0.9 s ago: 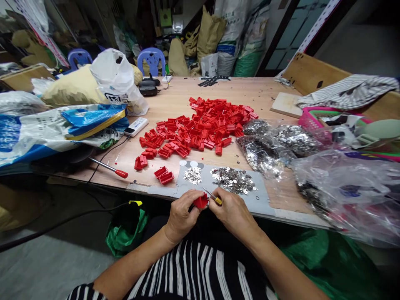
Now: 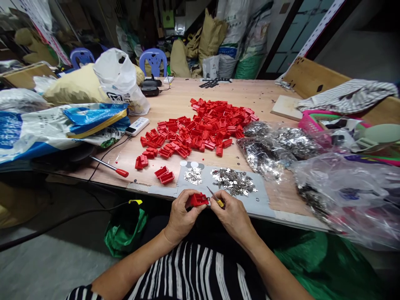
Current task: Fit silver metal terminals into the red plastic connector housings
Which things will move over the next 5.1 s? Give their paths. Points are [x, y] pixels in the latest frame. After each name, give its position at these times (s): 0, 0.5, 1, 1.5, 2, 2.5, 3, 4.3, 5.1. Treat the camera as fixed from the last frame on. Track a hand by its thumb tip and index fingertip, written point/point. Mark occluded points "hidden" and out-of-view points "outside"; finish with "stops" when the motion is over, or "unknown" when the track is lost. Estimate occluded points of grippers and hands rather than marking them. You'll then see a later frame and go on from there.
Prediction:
red plastic connector housing: [198, 200] [206, 212] [205, 215] [210, 220] [199, 212] [202, 217] [200, 217] [199, 218] [201, 214]
small yellow-handled screwdriver: [217, 200] [220, 210] [218, 217] [225, 217] [224, 215] [219, 215] [217, 214] [217, 218] [217, 213]
small silver metal terminal: [209, 201] [209, 208] [211, 211] [214, 214] [212, 212] hidden hidden hidden hidden
left hand: [204, 205]/[200, 194] [205, 208]/[206, 209] [207, 215]/[206, 216] [211, 216]/[213, 217] [207, 221]/[201, 204] [205, 221]/[206, 206] [201, 222]/[205, 208] [202, 223]/[202, 208] [203, 220]/[203, 205]
right hand: [212, 198]/[213, 204] [212, 207]/[213, 213] [212, 215]/[212, 221] [218, 215]/[219, 221] [218, 214]/[218, 219] [213, 213]/[213, 218] [211, 213]/[213, 220] [210, 216]/[212, 223] [213, 215]/[214, 220]

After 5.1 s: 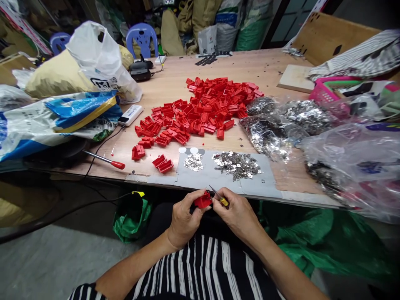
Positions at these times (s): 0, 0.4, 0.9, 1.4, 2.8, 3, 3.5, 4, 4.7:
left hand: [205, 206]/[205, 191] [206, 206]/[205, 191] [208, 198]/[208, 198] [208, 198]/[210, 198] [202, 207]/[207, 193] stops

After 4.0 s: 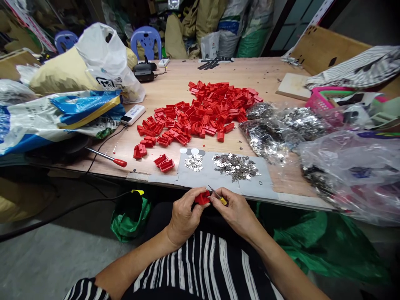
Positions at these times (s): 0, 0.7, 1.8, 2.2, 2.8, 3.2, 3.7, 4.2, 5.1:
red plastic connector housing: [202, 198] [203, 200] [202, 198] [199, 189] [195, 178] stops
small yellow-handled screwdriver: [220, 197] [220, 198] [221, 195] [215, 190] [209, 182] [208, 186] [201, 184] [207, 186] [205, 182]
left hand: [204, 202]/[208, 189] [204, 204]/[208, 191] [205, 203]/[204, 190] [203, 195]/[202, 181] [197, 182]/[201, 171] stops
right hand: [212, 196]/[214, 203] [213, 199]/[216, 204] [211, 196]/[217, 200] [204, 190]/[210, 193] [211, 184]/[204, 182] [208, 187]/[202, 184] [204, 186]/[198, 185] [207, 187]/[202, 186] [207, 186]/[201, 183]

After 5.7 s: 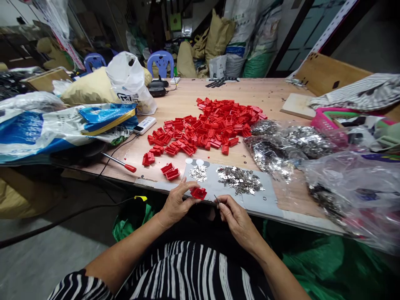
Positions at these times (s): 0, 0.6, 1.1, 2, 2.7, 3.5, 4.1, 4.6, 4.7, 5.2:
red plastic connector housing: [198, 193] [200, 201] [201, 201] [189, 194] [193, 194] [199, 192] [200, 192] [196, 189] stops
small yellow-handled screwdriver: [218, 203] [211, 201] [212, 200] [212, 178] [210, 179] [219, 190] [222, 194] [210, 196] stops
left hand: [200, 198]/[201, 187] [195, 197]/[195, 198] [197, 198]/[196, 201] [192, 198]/[187, 186] [198, 198]/[191, 187] [202, 196]/[200, 181] [201, 194]/[200, 180] [201, 194]/[204, 180] stops
right hand: [220, 202]/[216, 205] [209, 204]/[202, 191] [206, 205]/[202, 194] [212, 179]/[210, 178] [208, 179]/[206, 179] [206, 190]/[208, 189] [210, 191]/[213, 195] [210, 196]/[205, 194] stops

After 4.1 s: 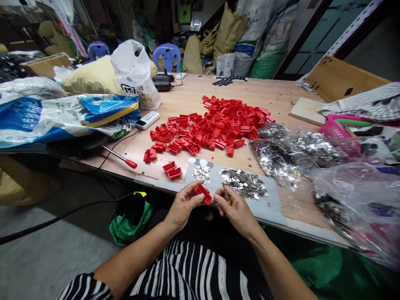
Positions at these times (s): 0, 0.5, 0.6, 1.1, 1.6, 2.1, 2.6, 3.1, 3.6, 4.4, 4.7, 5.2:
red plastic connector housing: [202, 194] [198, 190] [198, 189] [198, 190] [199, 190] [196, 189] [197, 194] [196, 197] [171, 164] [166, 156] stops
small yellow-handled screwdriver: [227, 198] [213, 199] [213, 198] [212, 198] [208, 197] [212, 192] [208, 194] [206, 198] [202, 189] [205, 190] [229, 183] [224, 190]
red plastic connector housing: [148, 157] [148, 157] [148, 157] [148, 157] [148, 157] [148, 157] [148, 157] [148, 157] [148, 157] [151, 154] [152, 153] [205, 183]
left hand: [205, 196]/[204, 181] [203, 196]/[207, 181] [203, 196]/[208, 182] [203, 195]/[208, 183] [203, 196]/[207, 183] [204, 196]/[202, 184] [194, 185]/[199, 187] [195, 189]/[194, 195] [180, 177]/[183, 177] [155, 154]/[156, 150] [153, 153]/[154, 148] [199, 178]/[206, 170]
right hand: [214, 194]/[216, 198] [213, 198]/[208, 196] [212, 198]/[207, 197] [211, 197]/[206, 198] [211, 198]/[205, 200] [214, 195]/[208, 192] [208, 198]/[200, 185] [208, 196]/[199, 194] [205, 189]/[198, 189] [209, 190]/[201, 191] [233, 187]/[227, 185] [222, 190]/[219, 183]

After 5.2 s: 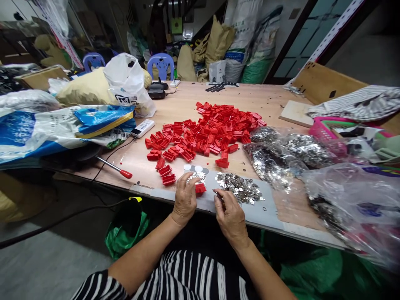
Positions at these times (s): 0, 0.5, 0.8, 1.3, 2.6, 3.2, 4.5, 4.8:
small yellow-handled screwdriver: [219, 196] [231, 175] [233, 173] [238, 170] hidden [225, 195] [219, 211] [223, 205]
red plastic connector housing: [200, 189] [203, 188] [205, 190] hidden [200, 201] [200, 201] [208, 217] [206, 213]
red plastic connector housing: [222, 163] [222, 163] [222, 163] [215, 176] [207, 173] stops
small silver metal terminal: hidden hidden hidden hidden hidden [214, 195] [210, 208] hidden
left hand: [193, 185]/[201, 177] [198, 192]/[204, 182] [199, 187]/[207, 185] [209, 175]/[209, 173] [204, 204]/[198, 191] [204, 206]/[202, 193] [206, 204]/[215, 209] [204, 202]/[214, 203]
right hand: [217, 196]/[213, 188] [229, 176]/[227, 171] [222, 167]/[215, 163] [231, 171]/[230, 170] [227, 174]/[226, 174] [219, 196]/[218, 196] [218, 211]/[210, 210] [220, 207]/[212, 205]

